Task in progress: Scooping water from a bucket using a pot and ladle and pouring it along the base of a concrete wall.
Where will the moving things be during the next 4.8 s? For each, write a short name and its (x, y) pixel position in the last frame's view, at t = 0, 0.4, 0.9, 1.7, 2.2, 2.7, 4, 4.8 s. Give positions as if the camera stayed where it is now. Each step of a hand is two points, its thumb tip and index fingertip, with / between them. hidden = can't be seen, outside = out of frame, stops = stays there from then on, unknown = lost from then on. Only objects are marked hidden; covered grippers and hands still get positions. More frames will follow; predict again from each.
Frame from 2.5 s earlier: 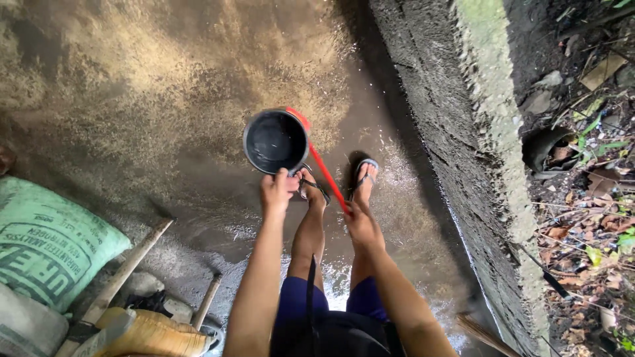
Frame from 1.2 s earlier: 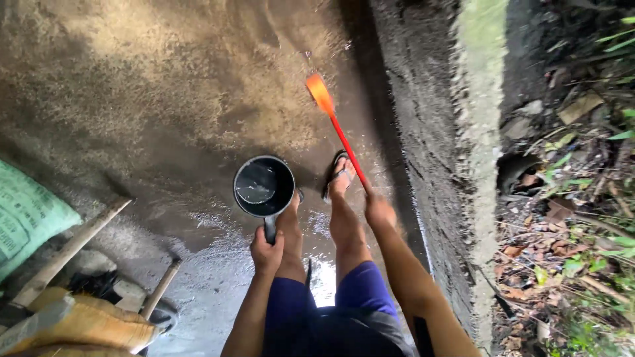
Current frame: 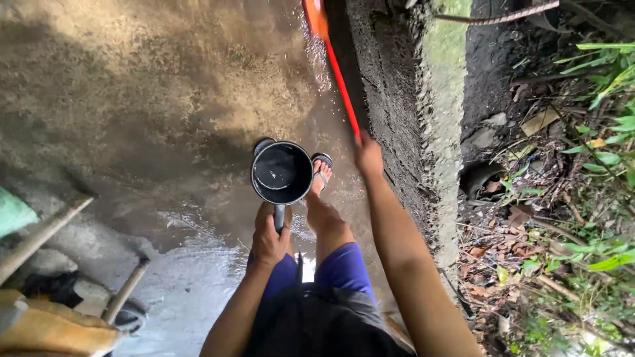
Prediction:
black plastic water dipper: (282, 175) (282, 175) (275, 178) (273, 179) (265, 173) (274, 178) (285, 215) (282, 174)
orange long-handled scrub brush: (336, 69) (345, 71) (359, 93) (341, 19) (351, 66) (357, 133) (373, 185) (327, 167)
left hand: (287, 224)/(275, 215) (284, 222)/(271, 208) (277, 224)/(266, 210) (272, 226)/(261, 209) (268, 222)/(255, 204) (269, 224)/(259, 212) (301, 255)/(288, 249) (298, 220)/(289, 216)
right hand: (357, 144)/(362, 136) (361, 138)/(365, 136) (375, 156)/(379, 149) (355, 77)/(359, 75) (364, 139)/(372, 130) (367, 194)/(375, 184) (384, 233)/(388, 224) (350, 219)/(349, 210)

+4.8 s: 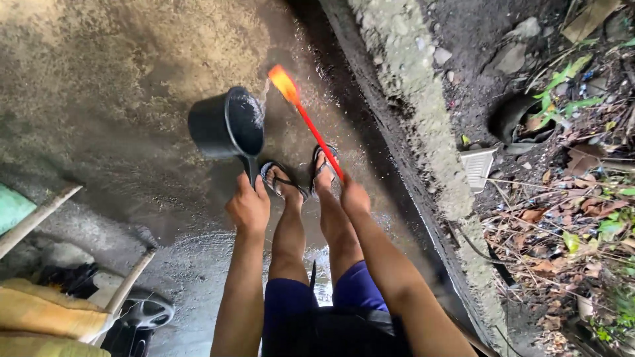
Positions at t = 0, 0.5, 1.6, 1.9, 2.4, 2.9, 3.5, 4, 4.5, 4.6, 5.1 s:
black plastic water dipper: (230, 125) (219, 101) (258, 220) (268, 220) (241, 247) (241, 224) (230, 229) (235, 226) (216, 226) (204, 231) (223, 226)
orange long-handled scrub brush: (310, 125) (332, 141) (326, 157) (273, 94) (303, 157) (295, 166) (265, 126) (228, 89) (269, 156) (237, 108) (286, 187)
left hand: (260, 179)/(249, 176) (243, 168)/(233, 162) (272, 261)/(252, 246) (277, 261)/(268, 253) (265, 286)/(256, 280) (252, 268)/(243, 262) (239, 271)/(229, 263) (242, 269)/(238, 267) (228, 268)/(215, 258) (216, 271)/(198, 255) (232, 268)/(221, 256)
right hand: (344, 182)/(343, 172) (353, 195)/(356, 182) (349, 209)/(351, 197) (311, 166)/(307, 143) (333, 210)/(329, 191) (321, 225)/(321, 206) (301, 195)/(297, 174) (270, 163)/(268, 142) (296, 212)/(296, 192) (270, 171)/(271, 156) (306, 233)/(309, 221)

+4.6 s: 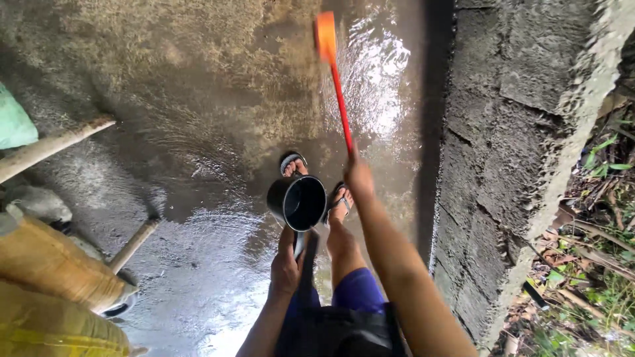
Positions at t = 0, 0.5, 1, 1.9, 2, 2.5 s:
black plastic water dipper: (300, 203) (299, 203) (290, 216) (257, 204) (253, 204) (261, 206)
orange long-handled scrub brush: (338, 88) (346, 180) (323, 130) (322, 186) (311, 151) (314, 187)
left hand: (304, 248)/(290, 227) (302, 251)/(291, 236) (297, 261)/(281, 239) (261, 253)/(247, 236) (256, 250)/(240, 228) (258, 255)/(249, 245)
right hand: (350, 160)/(354, 144) (359, 230)/(361, 219) (346, 196)/(348, 177) (332, 237)/(338, 224) (321, 212)/(327, 198) (325, 237)/(330, 228)

